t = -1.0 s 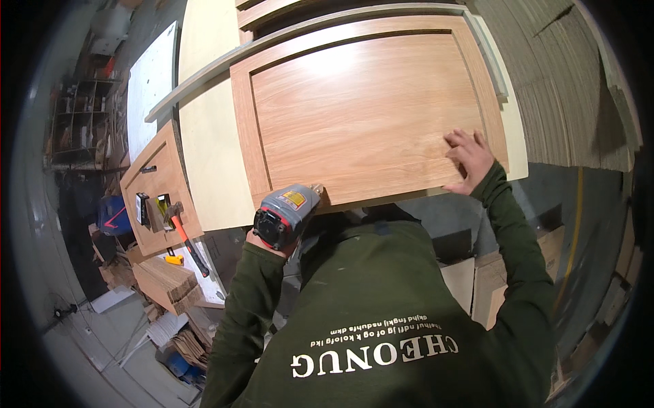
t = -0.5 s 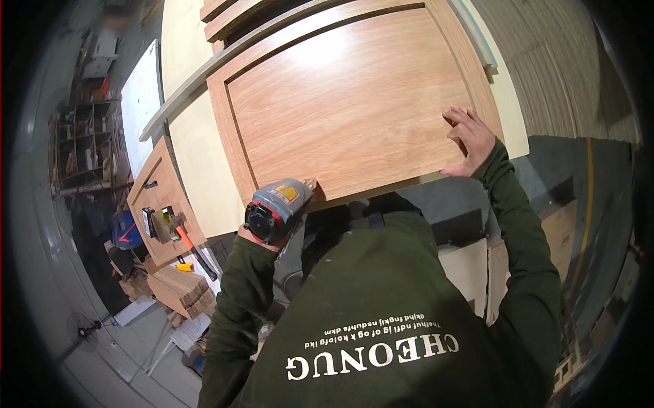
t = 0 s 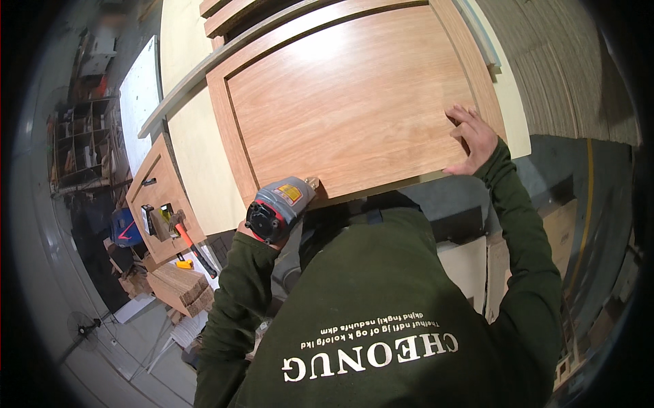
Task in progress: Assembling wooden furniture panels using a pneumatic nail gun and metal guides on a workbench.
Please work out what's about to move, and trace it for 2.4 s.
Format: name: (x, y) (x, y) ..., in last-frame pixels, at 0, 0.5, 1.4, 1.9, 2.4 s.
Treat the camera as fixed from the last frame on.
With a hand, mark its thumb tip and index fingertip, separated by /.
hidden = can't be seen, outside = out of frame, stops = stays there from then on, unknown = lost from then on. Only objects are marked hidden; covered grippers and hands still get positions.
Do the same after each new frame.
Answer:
gray and red pneumatic nail gun: (280, 206) (287, 233) (343, 206) (346, 195) (345, 196)
left hand: (281, 224)/(289, 205) (292, 248)/(294, 236) (360, 233)/(349, 205) (364, 220)/(350, 189) (361, 223)/(351, 196)
right hand: (451, 166)/(460, 135) (449, 165)/(460, 135) (446, 170)/(453, 138) (486, 160)/(477, 118) (488, 159)/(480, 117)

